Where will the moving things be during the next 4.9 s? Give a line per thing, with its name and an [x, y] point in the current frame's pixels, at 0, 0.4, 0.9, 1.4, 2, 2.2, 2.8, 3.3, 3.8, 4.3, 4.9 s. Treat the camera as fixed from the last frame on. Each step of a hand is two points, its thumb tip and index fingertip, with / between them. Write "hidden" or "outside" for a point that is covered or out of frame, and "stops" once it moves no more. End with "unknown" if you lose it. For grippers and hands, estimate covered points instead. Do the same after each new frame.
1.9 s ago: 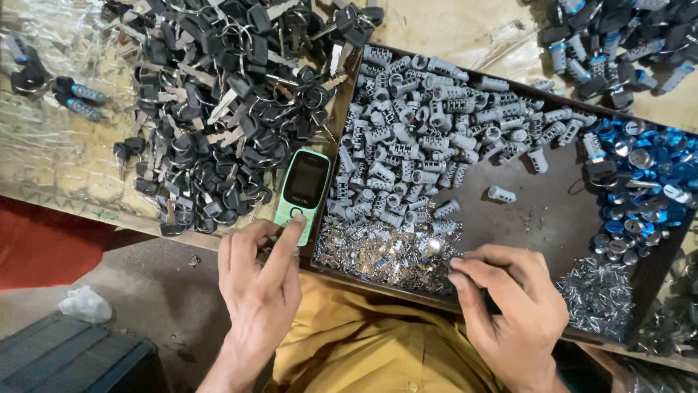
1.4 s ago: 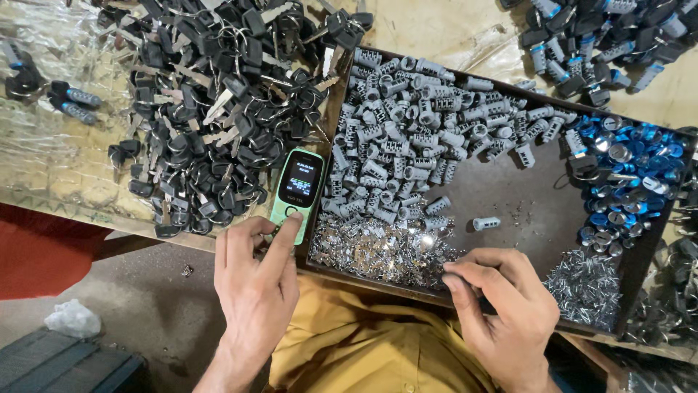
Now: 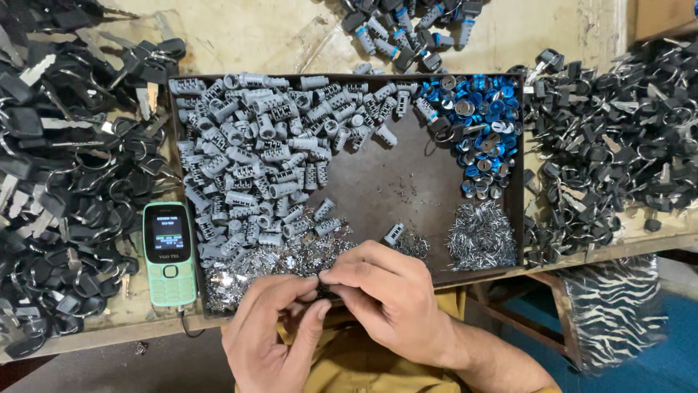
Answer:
left hand: [324, 302]/[307, 283] [327, 309]/[319, 301] [300, 292]/[291, 276] [158, 330]/[159, 290] [331, 340]/[326, 322] [350, 337]/[347, 335] [362, 334]/[354, 328] [356, 317]/[346, 317] [358, 318]/[348, 318] [376, 306]/[370, 309] [371, 306]/[366, 313]
right hand: [339, 284]/[328, 271] [347, 306]/[338, 290] [366, 289]/[363, 280] [344, 290]/[341, 281] [351, 329]/[351, 320] [353, 338]/[362, 320] [363, 338]/[373, 322] [454, 209]/[459, 198] [448, 208]/[452, 199] [386, 310]/[392, 297] [389, 304]/[389, 293]

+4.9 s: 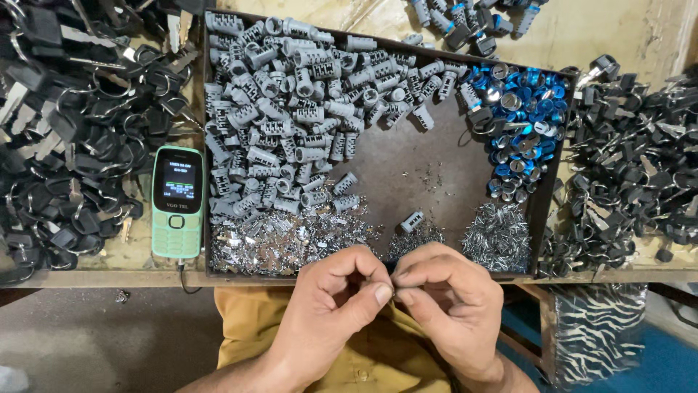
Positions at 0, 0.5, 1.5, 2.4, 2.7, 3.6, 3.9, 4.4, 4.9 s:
grey slotted lock cylinder: [412, 222] [412, 222] [412, 222] [412, 222] [412, 222] [412, 222] [409, 216] [414, 258] [400, 293]
left hand: [385, 291]/[379, 297] [385, 293]/[381, 289] [403, 280]/[399, 288] [400, 287]/[399, 292] [398, 288]/[398, 293] [367, 279]/[363, 284] [377, 284]/[365, 291] [378, 284]/[370, 288] [384, 300]/[369, 300]
right hand: [403, 292]/[405, 280] [510, 248]/[514, 230] [446, 281]/[442, 279] [410, 287]/[426, 289] [408, 290]/[424, 289] [454, 231]/[441, 213] [423, 223]/[414, 211] [420, 262]/[411, 240] [403, 291]/[401, 276]

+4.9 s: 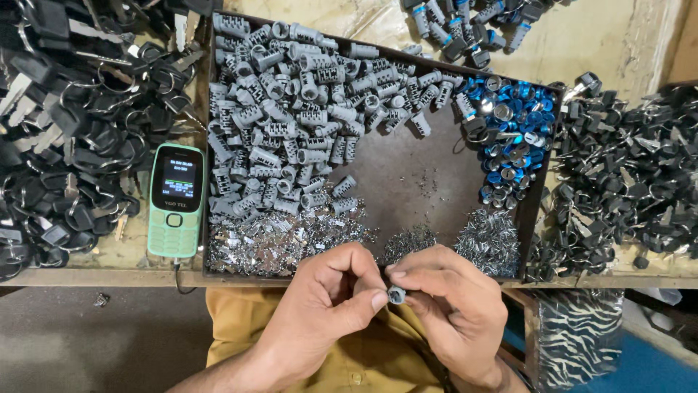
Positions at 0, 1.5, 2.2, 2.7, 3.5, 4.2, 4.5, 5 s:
grey slotted lock cylinder: [396, 295] hidden hidden hidden hidden [454, 233] [426, 238] [386, 223]
blue metal lock cap: hidden hidden hidden hidden hidden [480, 224] [456, 220] [412, 210]
left hand: [383, 300]/[368, 300] [331, 371]/[304, 376] [329, 291]/[321, 277] [354, 214]/[352, 204] [393, 223]/[391, 212] [480, 231]/[485, 213] [457, 229]/[438, 185] [410, 214]/[412, 205]
right hand: [401, 291]/[400, 276] [156, 311]/[153, 242] [443, 149]/[455, 118] [526, 85]/[522, 68] [516, 91]/[529, 76] [490, 239]/[485, 208] [468, 268]/[468, 214] [509, 147]/[523, 106]

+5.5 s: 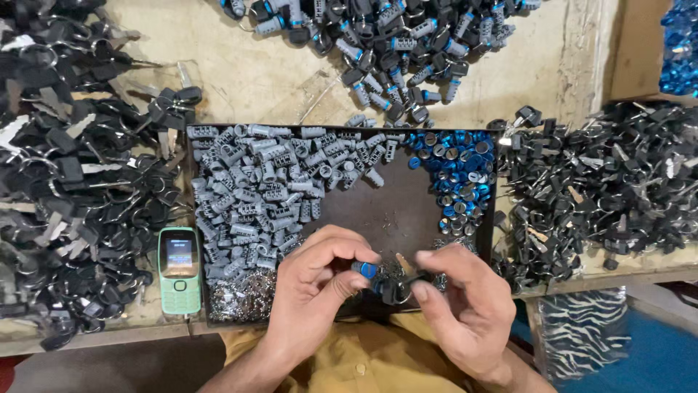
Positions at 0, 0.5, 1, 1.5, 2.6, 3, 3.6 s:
blue metal lock cap: [369, 270] [371, 307] [328, 292] [359, 322] [341, 305] [336, 297] hidden
black keys on a ring with a lock cylinder: [395, 286] [391, 295] [365, 277] [397, 291] [358, 301] [349, 305] hidden
left hand: [365, 278]/[370, 264] [362, 313]/[372, 295] [322, 296]/[314, 284] [348, 305]/[354, 309] [326, 301]/[339, 290] [325, 301]/[331, 284] [310, 301]/[308, 287]
right hand: [419, 284]/[426, 257] [390, 305]/[392, 255] [364, 286]/[337, 265] [346, 341]/[360, 307] [353, 316]/[343, 250] [310, 352]/[321, 238] [373, 284]/[375, 243]

